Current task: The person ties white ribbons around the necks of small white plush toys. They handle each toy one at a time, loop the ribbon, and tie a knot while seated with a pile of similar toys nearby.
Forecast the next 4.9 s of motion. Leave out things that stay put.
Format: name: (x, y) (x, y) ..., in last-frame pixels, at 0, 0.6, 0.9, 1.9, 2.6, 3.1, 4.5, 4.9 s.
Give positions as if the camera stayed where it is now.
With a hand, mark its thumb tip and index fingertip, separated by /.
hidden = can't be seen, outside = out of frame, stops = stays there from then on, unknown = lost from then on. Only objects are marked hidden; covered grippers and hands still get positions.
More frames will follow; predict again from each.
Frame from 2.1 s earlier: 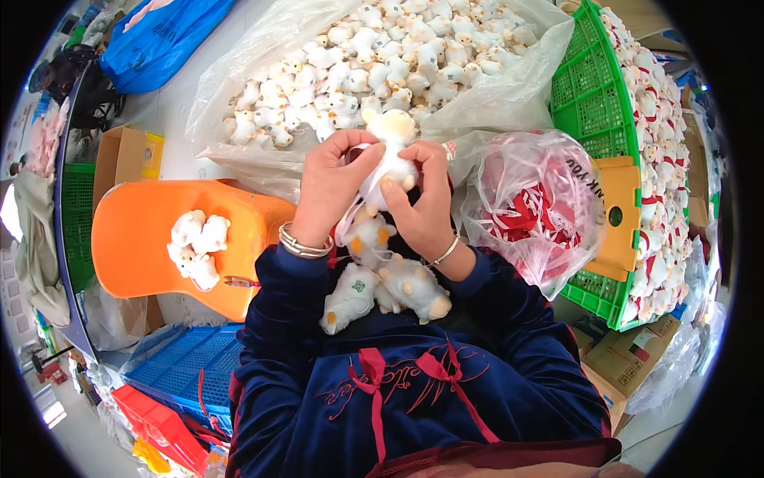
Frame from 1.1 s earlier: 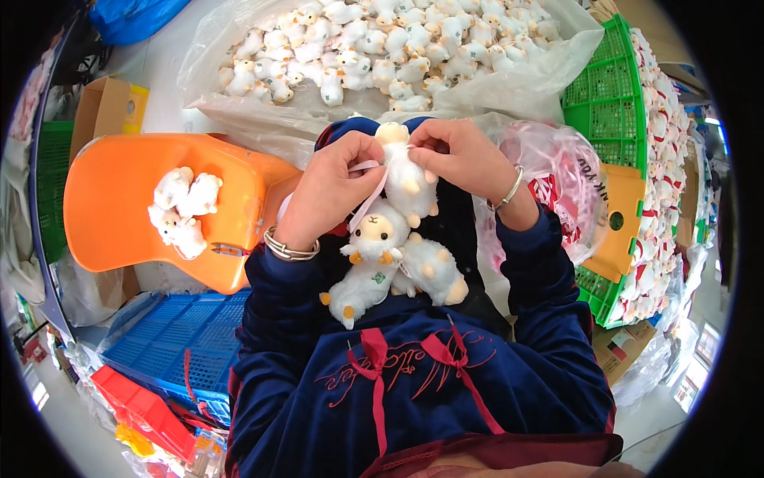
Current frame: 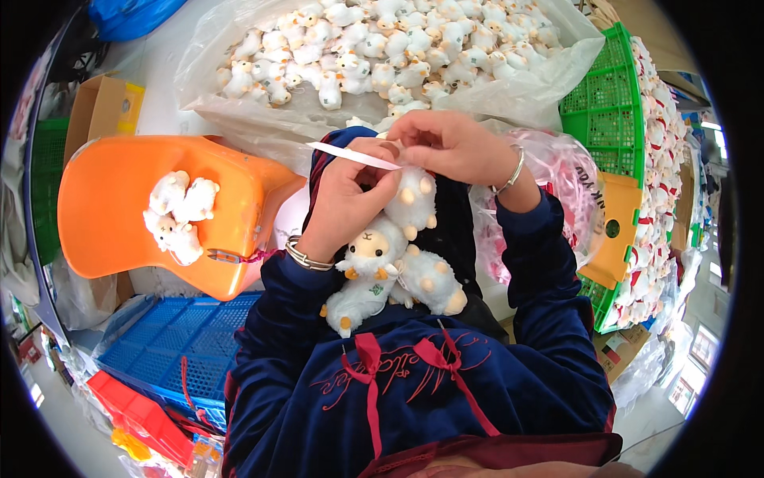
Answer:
white ribbon with red cape: (392, 165) (391, 174) (392, 174) (400, 165) (394, 171) (406, 168) stops
left hand: (398, 176)/(393, 167) (392, 181)/(391, 173) (390, 181)/(389, 175) (397, 166)/(395, 155) (396, 171)/(394, 165) (398, 179)/(399, 171) (390, 194)/(387, 187) (393, 187)/(389, 178)
right hand: (405, 151)/(396, 141) (391, 160)/(390, 157) (391, 139)/(394, 147) (420, 177)/(421, 172) (393, 163)/(391, 157) (420, 142)/(408, 141) (423, 159)/(421, 152) (426, 178)/(432, 167)

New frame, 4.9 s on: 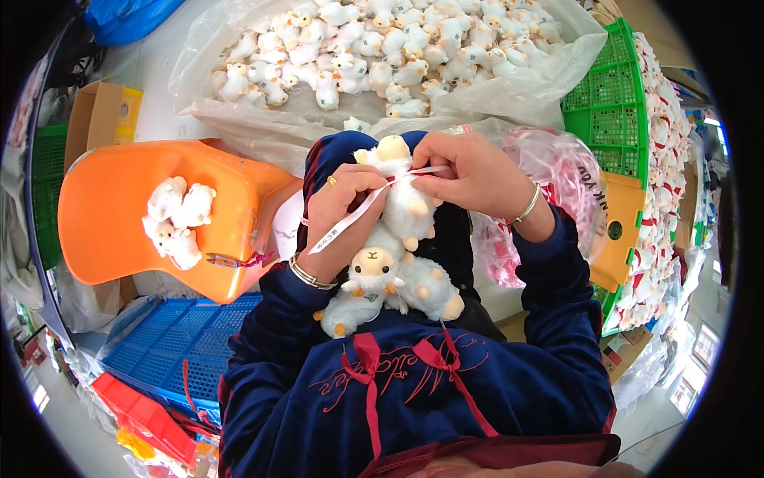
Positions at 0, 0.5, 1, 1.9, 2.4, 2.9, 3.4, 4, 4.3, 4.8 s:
white plush lamb toy: (403, 194) (402, 200) (409, 198) (415, 194) (413, 195) (419, 189) (422, 198) (435, 184) stops
white ribbon with red cape: (400, 178) (406, 188) (413, 181) (417, 165) (408, 169) (420, 171) (416, 162) (438, 173) (440, 163) (442, 171)
left hand: (386, 193)/(382, 185) (391, 208)/(397, 202) (409, 192)/(407, 188) (417, 176)/(416, 166) (411, 179)/(403, 180) (413, 188)/(404, 189) (420, 182)/(413, 183) (432, 188)/(425, 188) (433, 187)/(426, 187) (433, 185)/(429, 181)
right hand: (420, 185)/(427, 173) (406, 181)/(407, 174) (422, 176)/(425, 171) (422, 161)/(423, 163) (416, 165)/(422, 158) (436, 139)/(447, 159) (409, 174)/(417, 165) (459, 153)/(453, 172) (439, 155)/(438, 155) (454, 182)/(448, 178)

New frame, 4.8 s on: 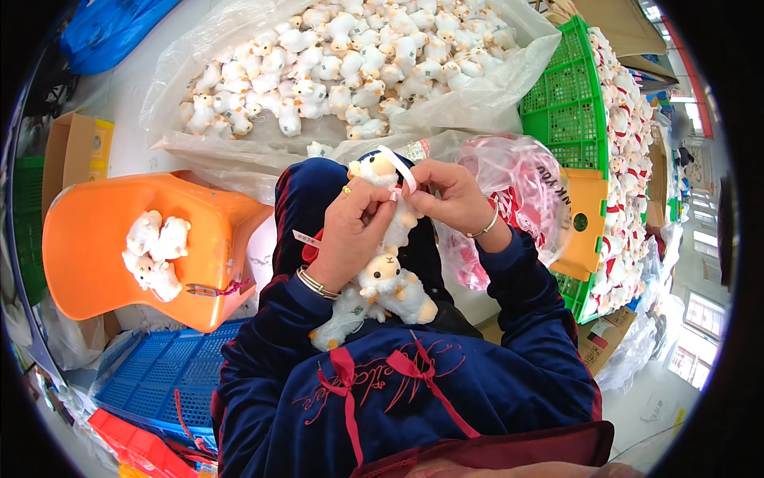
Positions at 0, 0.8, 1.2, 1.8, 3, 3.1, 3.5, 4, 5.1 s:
left hand: (392, 203)/(388, 200) (391, 194)/(392, 187) (400, 197)/(397, 194) (390, 186)/(388, 183) (385, 189)/(384, 186) (384, 189)/(386, 188) (390, 195)/(390, 190) stops
right hand: (411, 198)/(405, 195) (404, 179)/(403, 173) (396, 168)/(403, 168) (397, 184)/(392, 178) (399, 188)/(398, 182) (402, 189)/(400, 183) (403, 194)/(405, 185) stops

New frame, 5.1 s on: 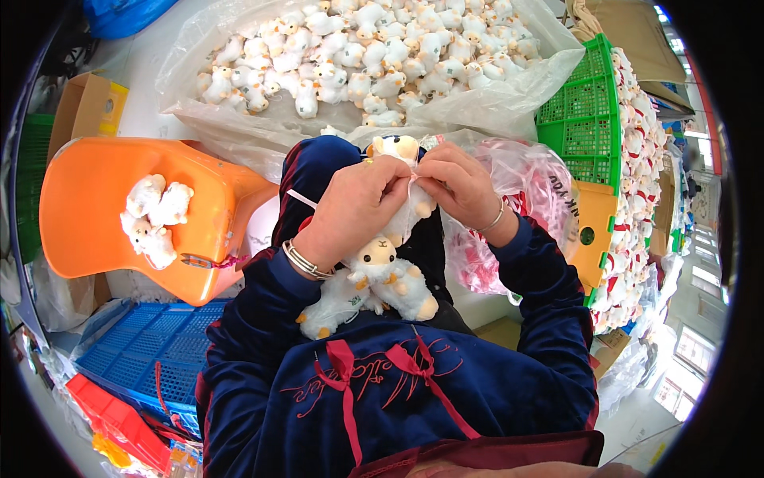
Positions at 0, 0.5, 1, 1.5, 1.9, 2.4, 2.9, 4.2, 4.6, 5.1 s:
white plush lamb toy: (405, 191) (403, 188) (381, 162) (374, 152) (372, 150) (376, 151) (372, 150) (378, 161) (371, 153) (370, 151)
white ribbon with red cape: (413, 177) (411, 177) (387, 172) (371, 170) (367, 160) (371, 162) (375, 163) (381, 181) (373, 168) (370, 164)
left hand: (404, 184)/(403, 173) (389, 191)/(386, 184) (379, 187)/(362, 180) (371, 194)/(359, 170) (361, 177)/(353, 180) (355, 176)/(357, 183) (361, 162)/(347, 159) (367, 182)/(353, 180) (357, 160)/(350, 164) (353, 158)/(350, 164)
right hand: (418, 182)/(420, 170) (448, 157)/(435, 149) (401, 194)/(402, 159) (402, 174)/(393, 154) (395, 166)/(392, 155) (398, 161)/(396, 159) (393, 160)/(393, 160) (400, 178)/(394, 175) (391, 153)/(385, 156) (385, 153)/(383, 162)

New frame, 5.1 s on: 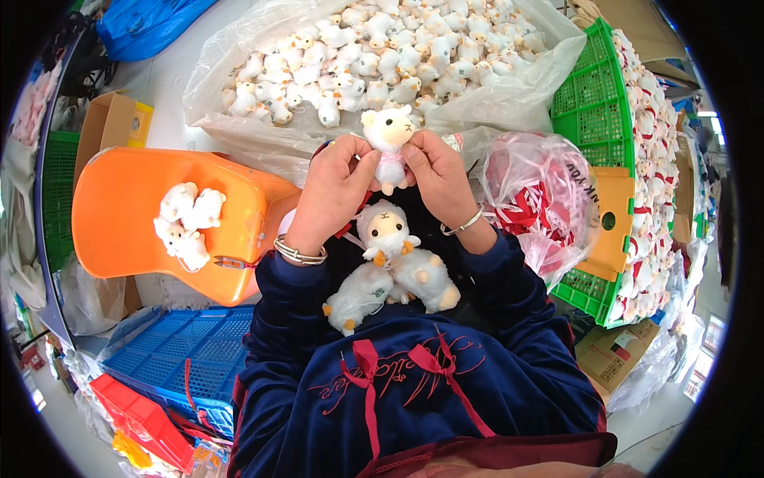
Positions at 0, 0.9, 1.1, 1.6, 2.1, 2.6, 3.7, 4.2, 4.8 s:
white plush lamb toy: (389, 147) (567, 117) hidden hidden hidden hidden hidden hidden hidden
white ribbon with red cape: (390, 159) (568, 112) hidden hidden hidden hidden hidden hidden hidden
white ribbon with red cape: (344, 227) (344, 227) (344, 227) (346, 214) (329, 201) (344, 185) (369, 140) (343, 145) (306, 147)
left hand: (375, 154)/(372, 161) (357, 148)/(365, 137) (358, 145)/(364, 134) (322, 189)/(318, 186) (331, 209)/(327, 189) (349, 195)/(349, 163) (370, 169)/(357, 144) (317, 164)/(328, 148) (293, 152)/(292, 150)
right hand: (403, 148)/(403, 157) (563, 141)/(563, 118) (585, 149)/(560, 133) (423, 195)/(416, 183) (388, 232)/(388, 183) (393, 188)/(402, 171) (394, 125)/(383, 119) (394, 174)/(378, 143) (383, 203)/(384, 195)

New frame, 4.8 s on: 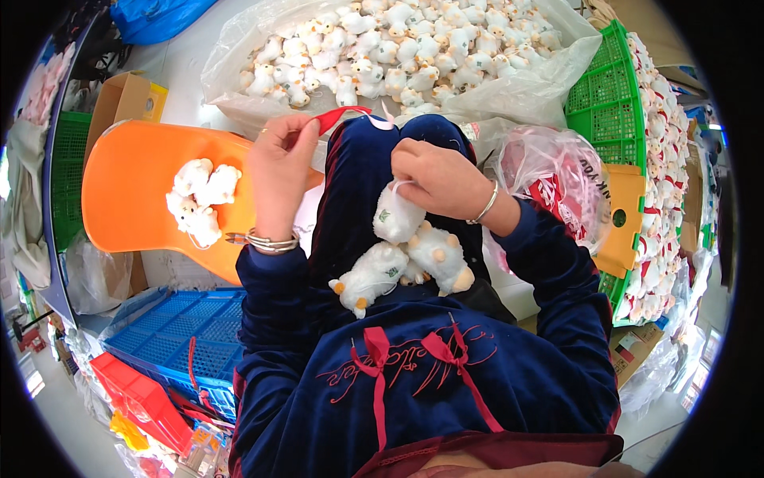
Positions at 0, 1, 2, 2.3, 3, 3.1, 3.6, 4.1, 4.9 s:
white plush lamb toy: (401, 209) (409, 182) (388, 167) (394, 170) (397, 173) (396, 174) (402, 172) stops
white ribbon with red cape: (331, 118) (384, 130) (420, 147) (426, 145) (419, 146) (418, 147) (406, 170) (390, 165) (390, 158)
left hand: (315, 126)/(314, 125) (365, 139)/(371, 128) (378, 173)/(386, 154) (386, 174)/(394, 163) (390, 180)/(372, 183) (392, 181)/(375, 185) (401, 184)/(386, 190) (395, 170)/(388, 170) (403, 163)/(398, 159)
right hand: (402, 181)/(404, 174) (435, 204)/(428, 171) (429, 163)/(426, 156) (421, 154)/(422, 160) (416, 162)/(422, 161) (415, 165)/(422, 162) (420, 164)/(431, 164) (405, 165)/(408, 160) (403, 163)/(405, 162)

